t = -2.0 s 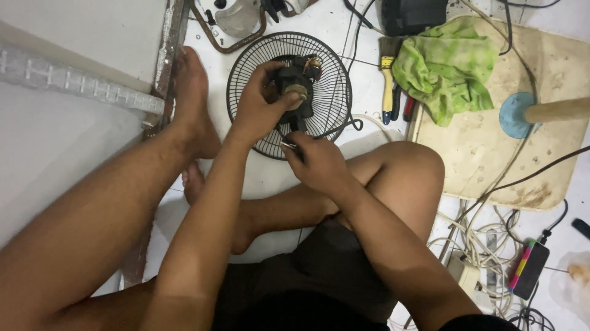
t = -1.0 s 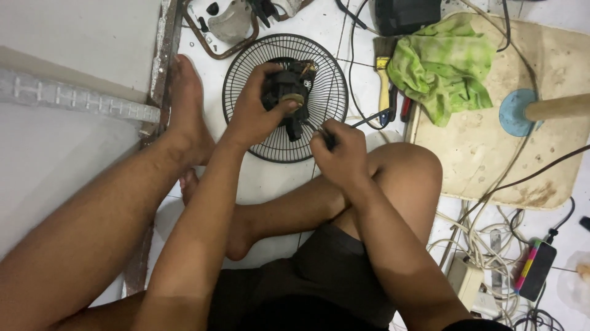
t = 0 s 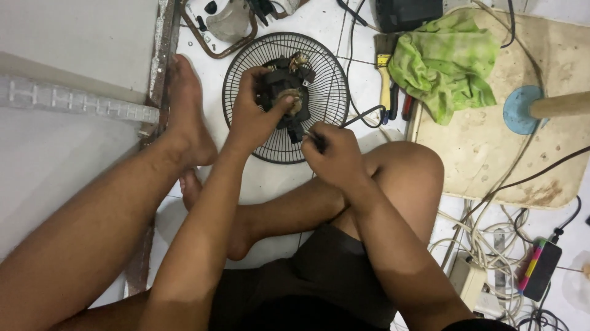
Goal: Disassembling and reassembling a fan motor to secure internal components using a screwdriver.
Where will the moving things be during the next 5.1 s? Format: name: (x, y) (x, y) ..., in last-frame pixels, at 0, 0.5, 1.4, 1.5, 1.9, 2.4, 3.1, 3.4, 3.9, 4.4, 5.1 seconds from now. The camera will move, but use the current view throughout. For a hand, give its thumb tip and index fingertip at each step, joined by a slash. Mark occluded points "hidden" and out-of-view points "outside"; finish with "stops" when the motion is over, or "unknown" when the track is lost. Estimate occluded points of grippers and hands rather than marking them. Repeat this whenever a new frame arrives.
black-handled screwdriver: (316, 140) (310, 147) (299, 160) (296, 158) (292, 159) (285, 154) (281, 159) (277, 179) (341, 148) (357, 83) (356, 97)
black oscillation gearbox with beige link arm: (283, 92) (284, 93) (280, 94) (281, 93) (280, 97) (284, 94) (288, 94) (287, 97) (292, 93) (291, 85) (301, 86)
left hand: (290, 97)/(268, 71) (292, 108)/(271, 77) (291, 109)/(271, 77) (293, 111)/(272, 76) (275, 98)/(271, 82) (281, 97)/(275, 82) (281, 104)/(275, 80) (284, 99)/(270, 92) (299, 95)/(284, 101) (304, 85)/(302, 102) (293, 107)/(294, 72)
right hand: (307, 138)/(311, 146) (303, 147)/(306, 153) (289, 159)/(293, 163) (286, 160)/(287, 160) (283, 159)/(281, 158) (280, 156)/(280, 154) (272, 158)/(277, 132) (271, 178)/(273, 138) (333, 159)/(330, 140) (336, 95)/(350, 64) (346, 95)/(344, 96)

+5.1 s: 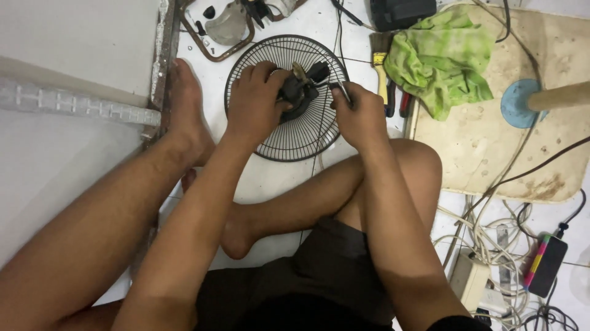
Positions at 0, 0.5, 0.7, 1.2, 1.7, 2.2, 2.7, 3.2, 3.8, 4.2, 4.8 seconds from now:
fan motor with black wire grille: (289, 98) (287, 93) (289, 93) (288, 121) (286, 123) (282, 126) (279, 127) (278, 127) (279, 130) (280, 131) (284, 129)
black-handled screwdriver: (348, 96) (343, 100) (341, 102) (335, 115) (328, 108) (317, 111) (305, 119) (301, 119) (294, 130) (295, 129) (304, 119)
black oscillation gearbox with beige link arm: (293, 86) (290, 84) (292, 86) (288, 112) (281, 111) (281, 118) (280, 122) (279, 122) (275, 132) stops
black power cord: (339, 46) (339, 46) (339, 46) (379, 113) (370, 89) (366, 83) (358, 81) stops
left hand: (286, 108)/(286, 73) (274, 100)/(285, 72) (275, 100)/(286, 72) (211, 80)/(207, 75) (280, 116)/(272, 111) (288, 112)/(281, 101) (290, 110)/(279, 108) (290, 109)/(280, 110) (203, 73)/(190, 64) (297, 100)/(280, 107) (294, 94)/(279, 103)
right hand: (337, 94)/(336, 95) (334, 98)/(331, 96) (331, 102)/(330, 101) (326, 120)/(326, 118) (317, 117)/(319, 112) (311, 117)/(314, 114) (300, 120)/(303, 118) (296, 118)/(299, 111) (293, 127)/(294, 111) (293, 126)/(294, 112) (297, 118)/(300, 112)

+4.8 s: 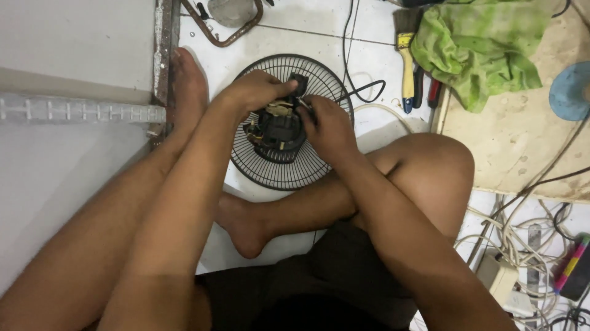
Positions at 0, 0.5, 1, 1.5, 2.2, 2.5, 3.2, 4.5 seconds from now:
left hand: (298, 82)/(282, 90) (284, 131)/(267, 111) (286, 121)/(272, 115) (283, 120)/(268, 111) (289, 129)/(272, 114) (290, 128)/(272, 110) (286, 126)/(274, 113) (274, 144)/(274, 95)

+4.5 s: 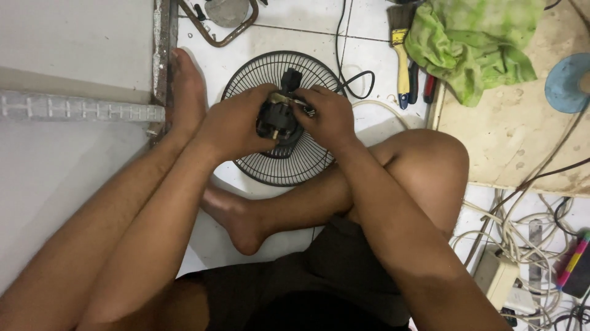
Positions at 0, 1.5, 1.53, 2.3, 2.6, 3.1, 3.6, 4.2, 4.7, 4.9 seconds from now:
black-handled screwdriver: (305, 108) (312, 99) (312, 99) (312, 104) (316, 101) (312, 106) (315, 102) (362, 88) (363, 119) (351, 118)
black oscillation gearbox with beige link arm: (277, 117) (251, 91) (250, 91) hidden hidden (262, 105) (261, 100) (254, 108) (262, 116) (261, 119)
left hand: (274, 142)/(274, 91) (240, 102)/(243, 79) (240, 104)/(244, 74) (273, 95)/(276, 91) (265, 93)/(274, 87) (271, 94)/(277, 88) (275, 99)/(282, 90) (280, 89)/(279, 65) (266, 96)/(258, 89) (263, 95)/(257, 95)
right hand: (296, 103)/(296, 95) (300, 103)/(305, 101) (300, 104)/(305, 101) (305, 109)/(305, 104) (307, 106)/(312, 97) (305, 109)/(313, 113) (310, 113)/(311, 89) (312, 117)/(339, 80) (315, 128)/(349, 122) (309, 123)/(342, 119)

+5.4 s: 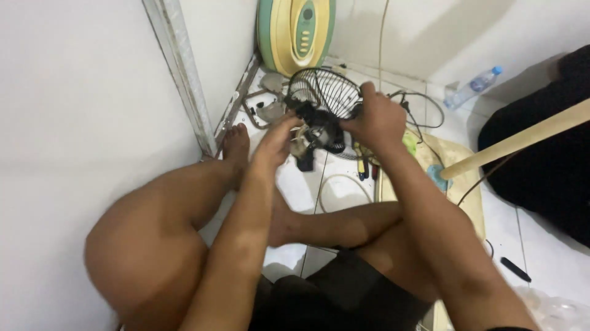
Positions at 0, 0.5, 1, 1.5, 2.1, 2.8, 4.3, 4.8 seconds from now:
fan motor with black wire grille: (326, 120) (344, 105) (364, 128) (372, 134) (360, 111) (362, 126) (360, 118) (359, 116)
black-handled screwdriver: hidden hidden hidden hidden hidden (428, 96) (437, 141) (420, 138)
black oscillation gearbox with beige link arm: (303, 154) (312, 173) (321, 187) (318, 183) (351, 155) (409, 105) (383, 116) (399, 85)
left hand: (304, 121)/(303, 112) (313, 97)/(316, 109) (322, 99)/(330, 110) (317, 96)/(322, 111) (308, 95)/(316, 106) (327, 106)/(335, 112) (332, 108)/(337, 116) (341, 117)/(329, 114)
right hand: (337, 123)/(365, 99) (354, 94)/(378, 48) (365, 92)/(379, 77) (364, 81)/(371, 54) (357, 185)/(318, 156) (413, 137)/(401, 75) (393, 95)/(386, 91) (418, 55)/(388, 85)

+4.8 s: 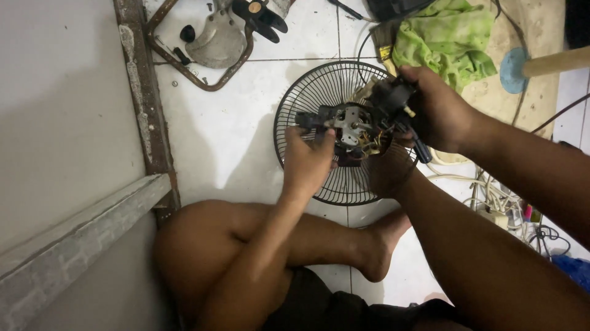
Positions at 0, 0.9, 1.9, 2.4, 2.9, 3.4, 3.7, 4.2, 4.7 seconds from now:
fan motor with black wire grille: (348, 131) (342, 128) (338, 122) (341, 121) stops
black-handled screwdriver: (419, 147) (398, 136) hidden hidden (415, 100) (433, 124) (403, 179) (390, 196) (415, 96)
black oscillation gearbox with beige link arm: (388, 97) (364, 130) (346, 146) (342, 149) (340, 150) stops
black power cord: (360, 51) (360, 51) (360, 51) (360, 51) (401, 128) (408, 132) (383, 189) (361, 208) (411, 125)
left hand: (331, 136)/(313, 131) (308, 113)/(294, 100) (315, 115)/(322, 105) (322, 118)/(323, 108) (320, 125)/(321, 108) (320, 124)/(320, 110) (321, 123)/(320, 111) (321, 120)/(319, 110) (319, 125)/(320, 111)
right hand: (406, 67)/(374, 96) (365, 119)/(342, 118) (338, 162)/(336, 129) (333, 168)/(331, 130) (395, 103)/(391, 73) (421, 141)/(416, 118) (397, 196)/(397, 187) (382, 229)/(391, 220) (410, 110)/(415, 102)

